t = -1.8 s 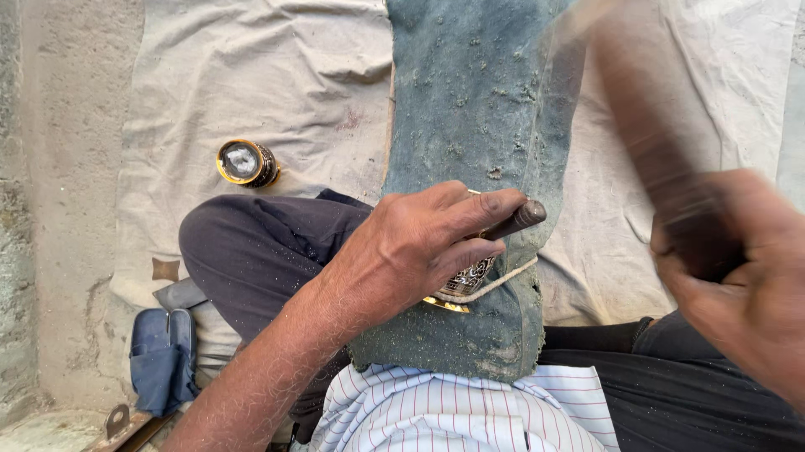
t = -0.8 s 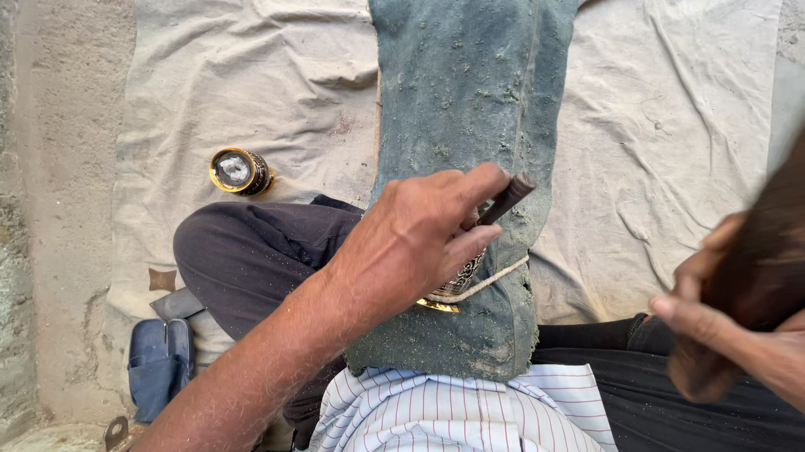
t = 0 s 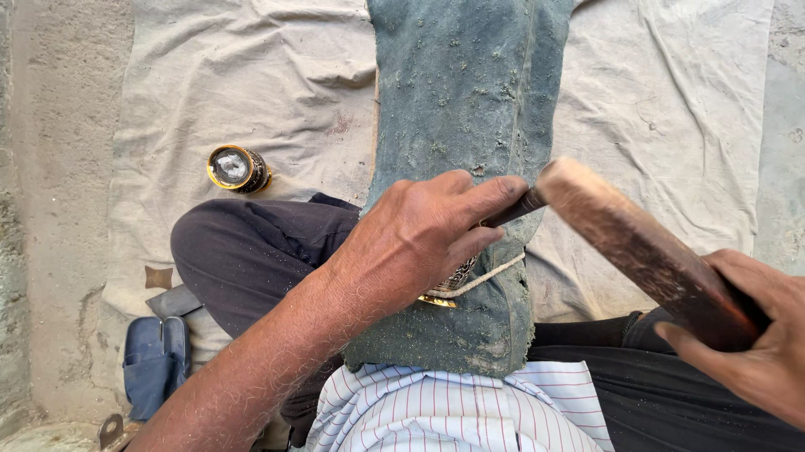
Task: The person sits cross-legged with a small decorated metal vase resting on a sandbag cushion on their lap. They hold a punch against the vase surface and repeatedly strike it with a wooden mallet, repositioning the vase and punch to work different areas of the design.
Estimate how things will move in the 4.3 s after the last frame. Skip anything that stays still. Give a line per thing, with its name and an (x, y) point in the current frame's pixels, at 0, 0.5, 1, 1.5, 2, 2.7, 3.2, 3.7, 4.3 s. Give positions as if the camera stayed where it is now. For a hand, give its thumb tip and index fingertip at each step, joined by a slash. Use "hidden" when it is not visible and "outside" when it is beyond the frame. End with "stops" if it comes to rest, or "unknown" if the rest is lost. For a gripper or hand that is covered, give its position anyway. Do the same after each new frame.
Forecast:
wooden mallet: (654, 257) (669, 238) (758, 266) (745, 266) (655, 292) (675, 300) (745, 309) (673, 310) (760, 277)
metal punch: (516, 208) (518, 211) (520, 214) (521, 219) (524, 226) (524, 225) (526, 223) (529, 229) (488, 182)
left hand: (498, 240)/(516, 186) (497, 243)/(524, 186) (499, 246)/(535, 191) (495, 248)/(539, 192) (492, 257)/(546, 205) (493, 255)/(551, 202) (498, 252)/(550, 206) (493, 255)/(548, 211) (477, 229)/(486, 177)
right hand: (660, 328)/(690, 294) (641, 332)/(668, 317) (647, 337)/(674, 308) (653, 343)/(679, 332) (659, 366)/(667, 335) (643, 356)/(673, 333) (653, 373)/(679, 358) (647, 361)/(678, 348) (682, 325)/(709, 266)

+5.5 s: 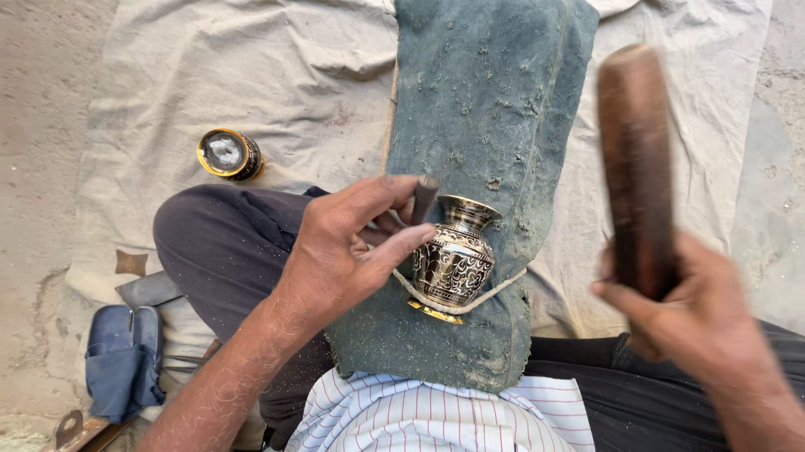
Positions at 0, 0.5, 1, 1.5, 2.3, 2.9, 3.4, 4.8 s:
wooden mallet: (639, 188) (534, 241) (721, 201) (671, 269) (768, 253) (770, 332) (751, 277) (666, 368)
metal punch: (423, 203) (436, 235) (509, 220) (532, 238) (520, 226) (506, 217) (529, 264) (535, 283)
engraved black and gold vase: (453, 260) (466, 264) (435, 291) stops
left hand: (430, 241)/(426, 189) (431, 271)/(433, 222) (503, 260)/(522, 204) (508, 265)/(553, 211) (498, 259)/(541, 205) (486, 257)/(522, 200) (505, 290)/(545, 238) (497, 306)/(563, 268)
right hand: (609, 296)/(615, 270) (525, 327)/(505, 273) (628, 311)/(635, 273) (759, 286)/(744, 267) (711, 317)/(734, 301) (735, 304)/(738, 278) (641, 353)/(671, 341) (630, 416)/(667, 401)

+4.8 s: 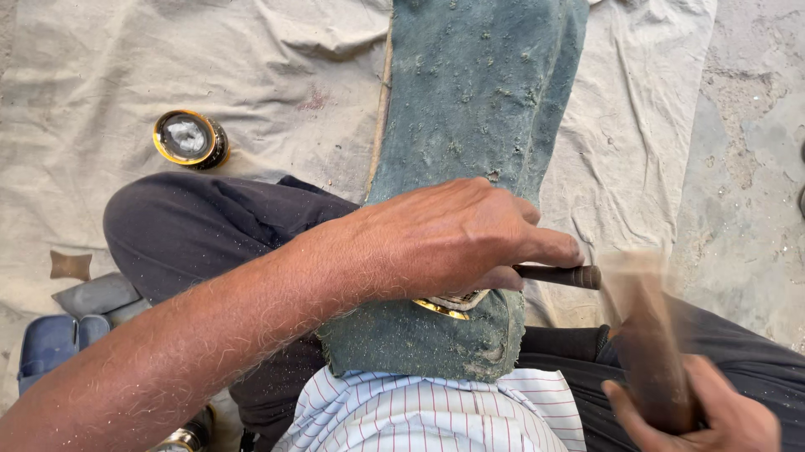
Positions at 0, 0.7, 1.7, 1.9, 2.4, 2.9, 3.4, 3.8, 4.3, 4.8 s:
wooden mallet: (648, 345) (636, 355) (628, 361) (741, 407) (722, 431) (734, 425) (610, 369) (629, 358) (730, 284) (697, 293)
metal punch: (556, 275) (555, 283) (553, 287) (552, 287) (554, 288) (556, 290) (552, 293) (564, 281) (460, 226) (553, 243)
left hand: (517, 299)/(584, 259) (511, 304)/(582, 270) (504, 302)/(573, 276) (508, 304)/(576, 278) (513, 304)/(589, 282) (511, 298)/(581, 279) (510, 303)/(576, 285) (536, 290)/(599, 276) (492, 249)/(477, 218) (530, 272)/(573, 221)
right hand: (617, 391)/(649, 375) (607, 384)/(625, 372) (610, 389)/(644, 381) (610, 386)/(636, 396) (617, 383)/(642, 403) (615, 389)/(642, 400) (599, 405)/(630, 398) (574, 396)/(599, 390) (626, 340)/(652, 290) (593, 372)/(624, 328)

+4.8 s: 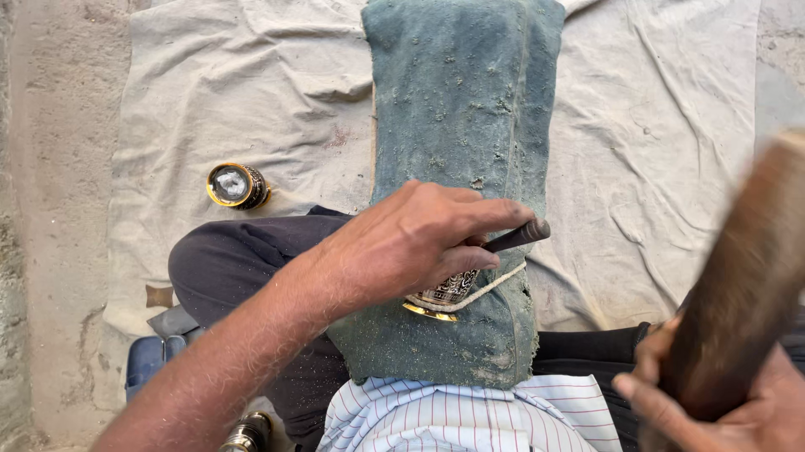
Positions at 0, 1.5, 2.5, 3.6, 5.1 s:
wooden mallet: (736, 282) (703, 368) (712, 383) (698, 398) (708, 322)
metal punch: (517, 237) (524, 266) (523, 273) (518, 281) (528, 255)
left hand: (499, 269)/(534, 214) (488, 290)/(551, 250) (482, 293)/(548, 264) (479, 294)/(549, 272) (494, 280)/(546, 239)
right hand: (622, 380)/(653, 328) (615, 412)/(649, 398) (612, 405)/(657, 380) (615, 427)/(637, 439) (618, 325)/(642, 303)

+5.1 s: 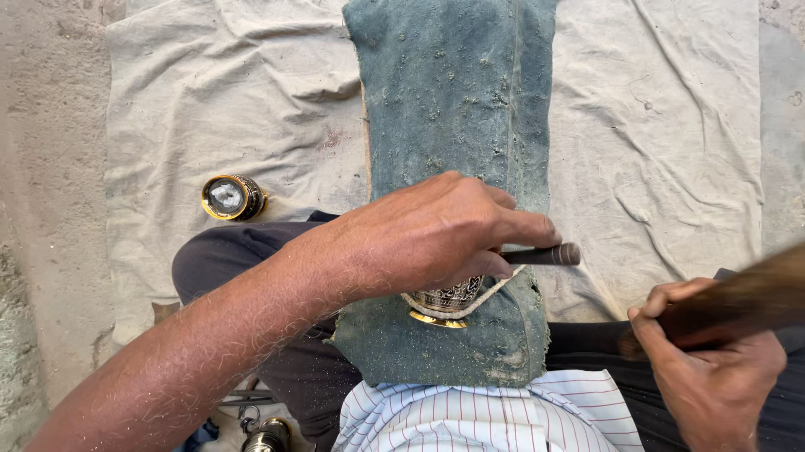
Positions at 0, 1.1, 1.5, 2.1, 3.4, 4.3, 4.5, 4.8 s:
wooden mallet: (729, 308) (752, 258) (653, 273) (643, 236) (545, 232) (573, 202) (582, 198) (708, 155)
metal punch: (541, 256) (516, 250) (516, 259) (478, 233) (403, 228) (430, 200) (419, 204) (424, 207)
engraved black and gold vase: (444, 298) (444, 298) (444, 298) (444, 298) (450, 262) stops
left hand: (507, 283)/(559, 239) (492, 284)/(520, 235) (491, 286)/(524, 242) (473, 263)/(495, 225) (424, 264)/(412, 217) (443, 238)/(432, 184) (432, 241)/(423, 188) (440, 249)/(420, 191)
right hand: (634, 314)/(659, 291) (674, 307)/(686, 283) (699, 316)/(698, 295) (667, 296)/(672, 263) (532, 319)/(513, 264) (542, 280)/(545, 236) (545, 279)/(548, 236) (633, 261)/(644, 207)

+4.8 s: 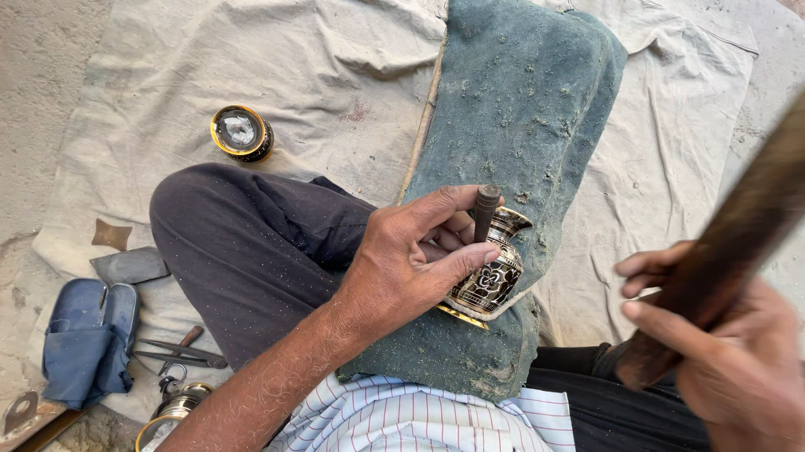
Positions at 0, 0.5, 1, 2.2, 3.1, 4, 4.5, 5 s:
wooden mallet: (723, 245) (783, 264) (660, 178) (696, 174) (748, 183) (721, 229) (690, 218) (703, 181)
metal punch: (484, 213) (488, 197) (500, 206) (504, 214) (512, 221) (514, 226) (513, 217) (487, 187)
left hand: (490, 256)/(483, 197) (492, 239)/(491, 179) (502, 247)/(501, 185) (501, 260)/(512, 198) (500, 257)/(524, 201) (502, 258)/(531, 201) (505, 256)/(533, 198) (492, 240)/(507, 181)
right hand: (634, 315)/(654, 273) (708, 281)/(730, 254) (755, 223)/(747, 169) (740, 261)/(736, 217) (762, 305)/(777, 294) (773, 294)/(770, 285) (754, 259)/(770, 242) (716, 273)/(742, 218)

